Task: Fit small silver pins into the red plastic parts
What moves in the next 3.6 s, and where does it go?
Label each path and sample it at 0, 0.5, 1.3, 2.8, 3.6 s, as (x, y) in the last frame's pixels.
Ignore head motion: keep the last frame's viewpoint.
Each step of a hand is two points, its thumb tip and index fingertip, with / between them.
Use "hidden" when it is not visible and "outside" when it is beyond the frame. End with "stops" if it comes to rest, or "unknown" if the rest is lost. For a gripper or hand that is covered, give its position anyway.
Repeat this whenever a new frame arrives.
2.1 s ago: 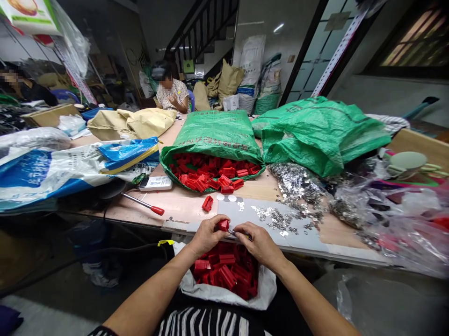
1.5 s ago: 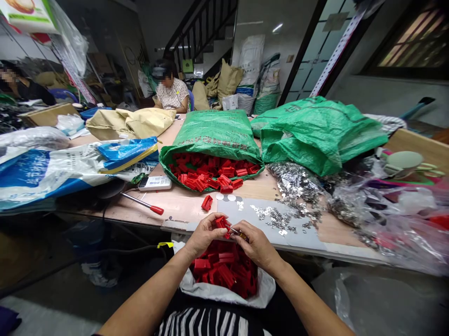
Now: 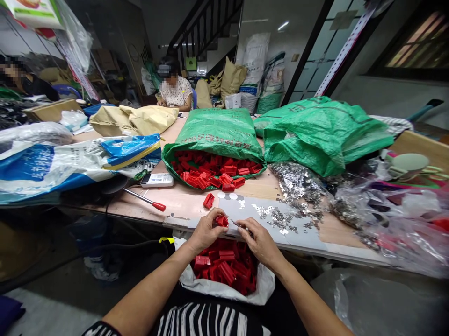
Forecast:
red plastic part: (222, 221) (223, 223) (223, 224) (225, 233) (232, 250)
left hand: (229, 229)/(226, 217) (228, 231)/(230, 220) (228, 231)/(230, 221) (224, 225)/(223, 228) (229, 238)/(230, 240)
right hand: (240, 227)/(234, 225) (239, 232)/(232, 231) (238, 230)/(232, 232) (234, 239)/(225, 229) (246, 250)/(238, 255)

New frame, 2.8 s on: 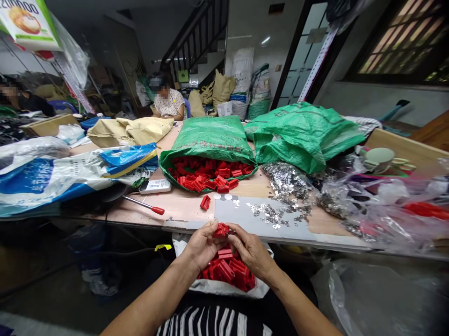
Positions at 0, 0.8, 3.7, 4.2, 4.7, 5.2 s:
red plastic part: (221, 231) (228, 245) hidden hidden hidden hidden
red plastic part: (205, 203) (205, 203) (206, 204) (220, 244) (223, 255) (222, 256)
left hand: (220, 222)/(220, 225) (225, 234)/(226, 236) (211, 208)/(211, 202) (224, 247)/(216, 227) (224, 259)/(223, 240) (224, 263)/(223, 244)
right hand: (230, 234)/(222, 227) (240, 243)/(234, 249) unknown

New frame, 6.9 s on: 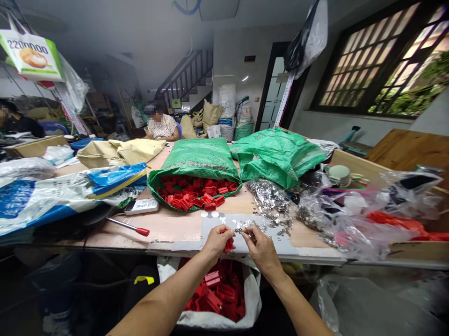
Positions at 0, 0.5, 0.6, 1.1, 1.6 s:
left hand: (235, 231)/(234, 235) (241, 236)/(239, 239) (241, 236)/(238, 239) (240, 240)/(237, 241) (238, 240)/(237, 242)

